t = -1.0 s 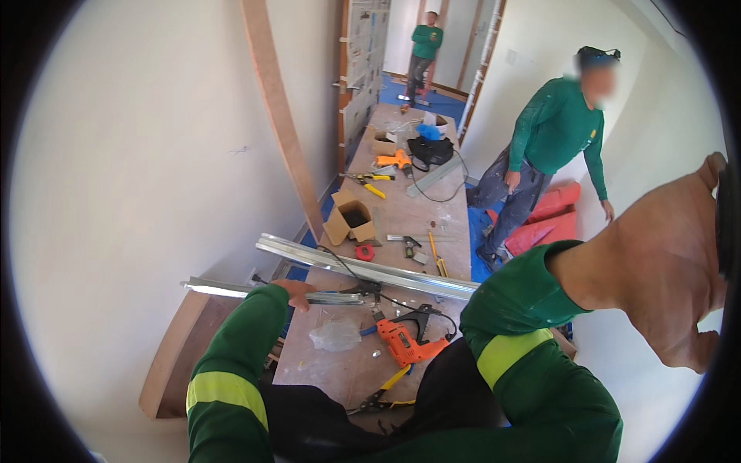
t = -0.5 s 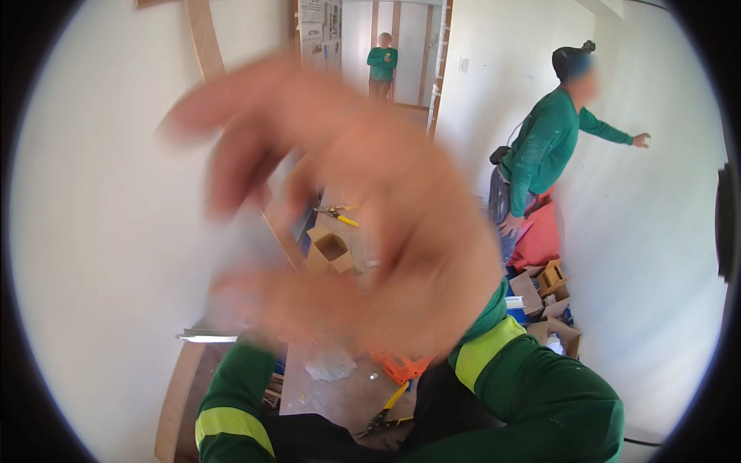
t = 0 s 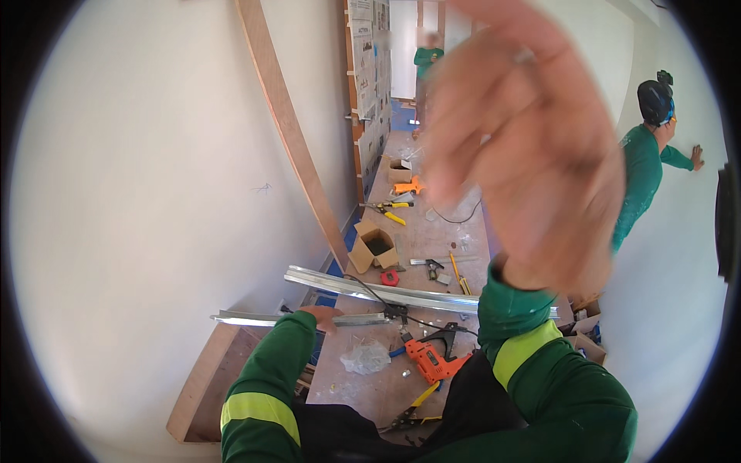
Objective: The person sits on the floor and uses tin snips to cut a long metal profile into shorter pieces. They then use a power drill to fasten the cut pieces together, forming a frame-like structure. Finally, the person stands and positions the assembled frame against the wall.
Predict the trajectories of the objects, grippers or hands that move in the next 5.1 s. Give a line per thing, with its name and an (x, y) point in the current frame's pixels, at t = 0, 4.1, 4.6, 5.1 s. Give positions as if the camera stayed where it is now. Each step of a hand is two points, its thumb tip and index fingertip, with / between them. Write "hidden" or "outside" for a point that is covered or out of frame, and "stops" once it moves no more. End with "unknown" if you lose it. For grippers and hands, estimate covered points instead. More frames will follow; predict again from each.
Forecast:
short silver metal profile: (301, 319) (318, 332) (322, 331) (340, 323)
right hand: (591, 263)/(473, 47) (695, 138)/(674, 94) (692, 132)/(670, 87) (686, 127)/(659, 82)

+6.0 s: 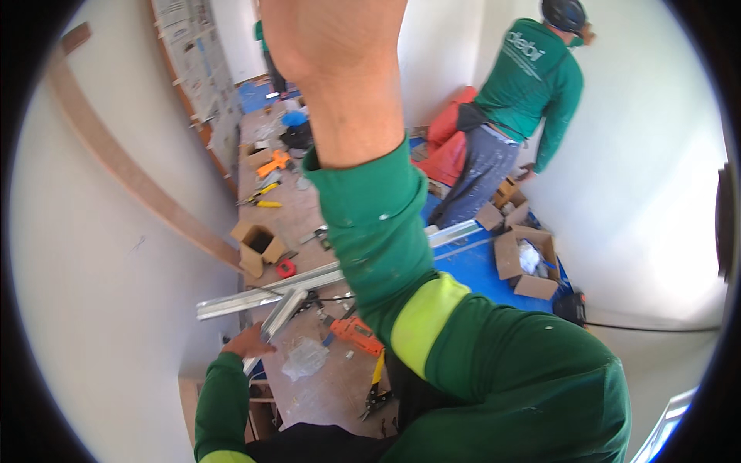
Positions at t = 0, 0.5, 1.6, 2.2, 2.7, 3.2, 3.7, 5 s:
short silver metal profile: (266, 333) (243, 305) (234, 336) (251, 343) (242, 337) (242, 316) (243, 317) (225, 316)
left hand: (274, 351)/(261, 324) (263, 303)/(253, 279) (248, 340)/(236, 315) (272, 344)/(263, 315) (271, 328)/(259, 304) (263, 313)/(247, 293) (261, 310)/(243, 291) (240, 314)/(224, 300)

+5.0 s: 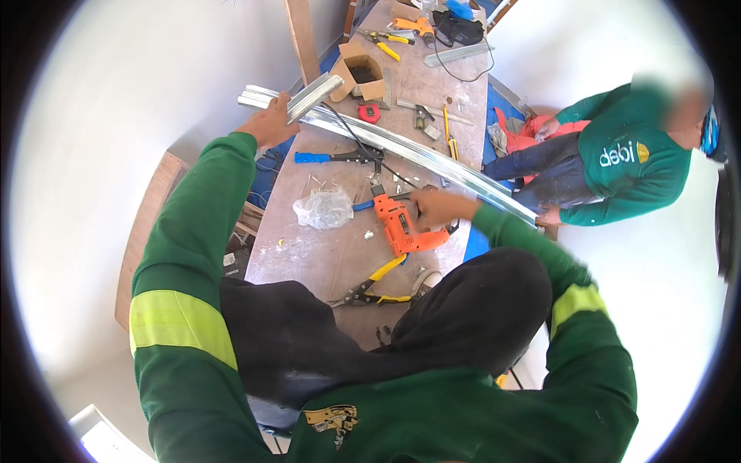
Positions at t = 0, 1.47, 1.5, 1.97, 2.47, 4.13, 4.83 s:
short silver metal profile: (276, 118) outside outside outside hidden hidden hidden
left hand: (297, 126)/(286, 101) outside outside outside unknown

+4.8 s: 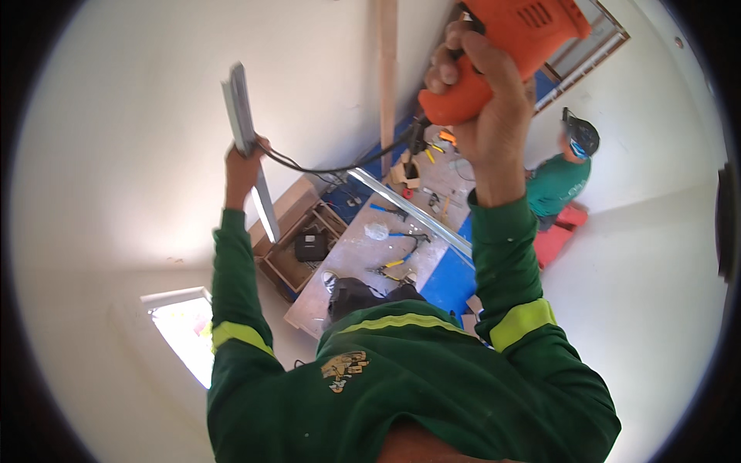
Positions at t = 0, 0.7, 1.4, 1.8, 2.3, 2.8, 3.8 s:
short silver metal profile: (249, 150) (113, 290) hidden hidden hidden hidden hidden
red-orange corded power drill: (515, 35) hidden hidden hidden (89, 171) (150, 124) (209, 69)
left hand: (261, 146)/(260, 140) (99, 274)/(95, 270) unknown
right hand: (472, 47)/(457, 33) outside unknown

